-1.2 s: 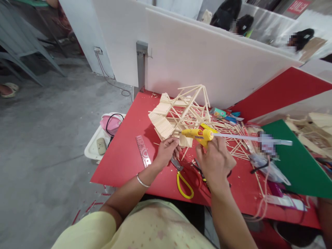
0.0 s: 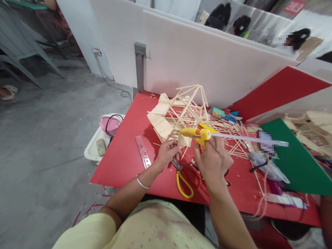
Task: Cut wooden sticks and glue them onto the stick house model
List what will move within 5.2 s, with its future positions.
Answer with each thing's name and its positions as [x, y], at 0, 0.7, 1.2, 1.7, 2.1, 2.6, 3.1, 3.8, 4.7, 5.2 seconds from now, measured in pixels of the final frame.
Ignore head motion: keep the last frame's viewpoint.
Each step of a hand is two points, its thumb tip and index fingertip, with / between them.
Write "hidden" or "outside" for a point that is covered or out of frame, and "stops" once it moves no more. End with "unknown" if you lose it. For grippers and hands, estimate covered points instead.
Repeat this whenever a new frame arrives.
yellow hot glue gun: [199, 135] [198, 135] [206, 137] [249, 168] [248, 174] [225, 161] [227, 165] stops
left hand: [183, 146]/[181, 147] [181, 146]/[179, 146] [180, 147]/[178, 146] [180, 150]/[178, 148] [181, 157]/[179, 154] [186, 163]/[184, 163] [186, 161]/[184, 161] [174, 155]/[173, 154] [180, 160]/[178, 160] [180, 159]/[178, 160]
right hand: [200, 143]/[203, 139] [199, 143]/[204, 139] [202, 145]/[209, 144] [242, 180]/[247, 184] [249, 183]/[243, 184] [230, 165]/[227, 168] [220, 165]/[213, 161] [192, 144]/[191, 143] [189, 149]/[187, 149] [193, 153]/[190, 153]

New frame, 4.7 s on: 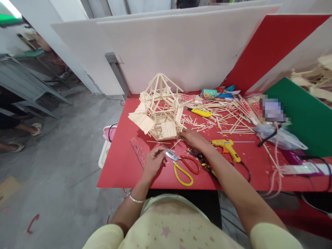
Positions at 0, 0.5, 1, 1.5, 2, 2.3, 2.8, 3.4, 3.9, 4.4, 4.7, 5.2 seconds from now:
short wooden stick: hidden hidden [162, 147] [159, 141] [158, 130] [159, 129] [159, 139] [165, 151] [157, 138] [158, 134] stops
long wooden stick: [177, 143] [177, 143] [180, 137] stops
left hand: [167, 151]/[167, 151] [166, 150]/[166, 151] [162, 147]/[163, 149] [160, 135]/[158, 137] [160, 129]/[157, 131] [160, 129]/[158, 131] [160, 138]/[159, 139] [162, 153]/[161, 155] [157, 143]/[159, 145] [158, 136]/[159, 138] [159, 133]/[159, 135] [160, 132]/[159, 134]
right hand: [181, 138]/[180, 139] [183, 142]/[181, 142] [164, 154]/[161, 154] [162, 152]/[159, 149] [162, 160]/[159, 159] [162, 163]/[160, 163] [163, 151]/[162, 147] [172, 151]/[169, 152] [159, 147]/[158, 148] [158, 141]/[160, 146] [159, 139]/[161, 143] [159, 138]/[162, 143]

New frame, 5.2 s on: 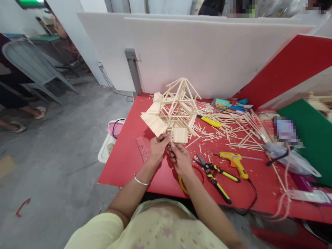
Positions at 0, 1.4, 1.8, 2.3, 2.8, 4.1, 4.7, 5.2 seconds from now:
short wooden stick: [171, 137] [172, 137] [172, 137] [168, 147] [178, 166] hidden hidden hidden
thin wooden stick: [165, 146] [165, 146] [165, 146] [165, 146] [165, 146] [162, 150] [172, 158] [172, 155]
left hand: [172, 136]/[171, 138] [173, 137]/[171, 140] [173, 136]/[171, 139] [168, 147]/[167, 146] [177, 167]/[182, 166] [148, 152]/[151, 153] [170, 153]/[167, 144] [168, 149]/[166, 150]
right hand: [171, 143]/[172, 148] [172, 144]/[172, 147] [172, 144]/[173, 146] [172, 156]/[171, 158] [181, 169]/[178, 167] [177, 156]/[178, 148] [178, 173]/[176, 179] [180, 167]/[176, 171]

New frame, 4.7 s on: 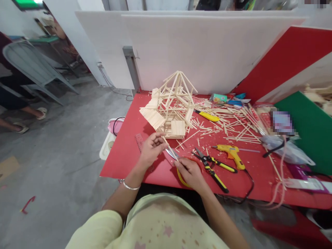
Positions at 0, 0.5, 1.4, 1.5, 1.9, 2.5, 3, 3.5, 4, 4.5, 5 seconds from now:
thin wooden stick: [170, 148] [170, 146] [169, 147] [169, 145] [169, 139] stops
left hand: [168, 144]/[166, 136] [167, 140]/[164, 141] [164, 144]/[163, 148] [163, 138]/[163, 141] [170, 129]/[166, 131] [171, 127]/[167, 129] stops
right hand: [176, 162]/[174, 169] [178, 158]/[175, 162] [171, 142]/[168, 144] [170, 140]/[167, 141] [170, 136]/[167, 139] stops

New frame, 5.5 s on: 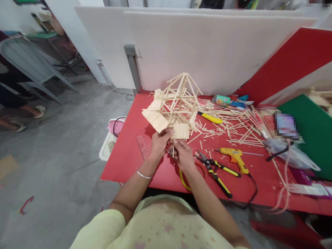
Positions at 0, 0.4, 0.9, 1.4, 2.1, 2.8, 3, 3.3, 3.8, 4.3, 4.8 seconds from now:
black and yellow cutting pliers: [213, 167] [213, 167] [213, 167] [213, 169] [222, 180] [209, 169] [211, 170] [214, 172] [214, 175] [217, 176] [213, 180]
thin wooden stick: [173, 144] [174, 152] [188, 164] [195, 150] [208, 148] [210, 153] [214, 155] [217, 156] [217, 160] [208, 154] [194, 157]
left hand: [175, 130]/[172, 131] [173, 153]/[171, 151] [187, 167]/[189, 168] [191, 155]/[189, 156] [205, 154]/[202, 156] [199, 158]/[201, 163] [204, 160]/[204, 166] [207, 161]/[203, 171] [210, 170]/[207, 172] [203, 159]/[202, 164] [193, 158]/[193, 160]
right hand: [174, 139]/[171, 142] [179, 156]/[175, 158] [190, 167]/[192, 169] [213, 183]/[221, 165] [223, 197]/[214, 174] [213, 180]/[214, 162] [213, 180]/[214, 164] [217, 185]/[215, 164] [218, 187]/[215, 166] [222, 190]/[214, 170] [218, 193]/[202, 184]

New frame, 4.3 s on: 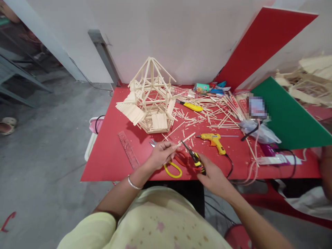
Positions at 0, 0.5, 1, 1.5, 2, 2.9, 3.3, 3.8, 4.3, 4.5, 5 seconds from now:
scissors with red and yellow handles: [171, 163] [171, 163] [171, 163] [161, 157] [162, 161] [168, 155] stops
thin wooden stick: [184, 140] [172, 146] [163, 141] [155, 147] [148, 144] [154, 147] stops
left hand: [178, 146]/[179, 151] [171, 146]/[172, 148] [163, 143]/[164, 143] [154, 140]/[153, 140] [147, 145]/[149, 145] [158, 147]/[159, 148] [158, 148]/[160, 151] stops
right hand: [200, 172]/[193, 155] [195, 175]/[182, 170] [199, 165]/[205, 155] [174, 165]/[170, 153] [172, 167]/[174, 154] [168, 163]/[170, 151] [167, 165]/[169, 154] stops

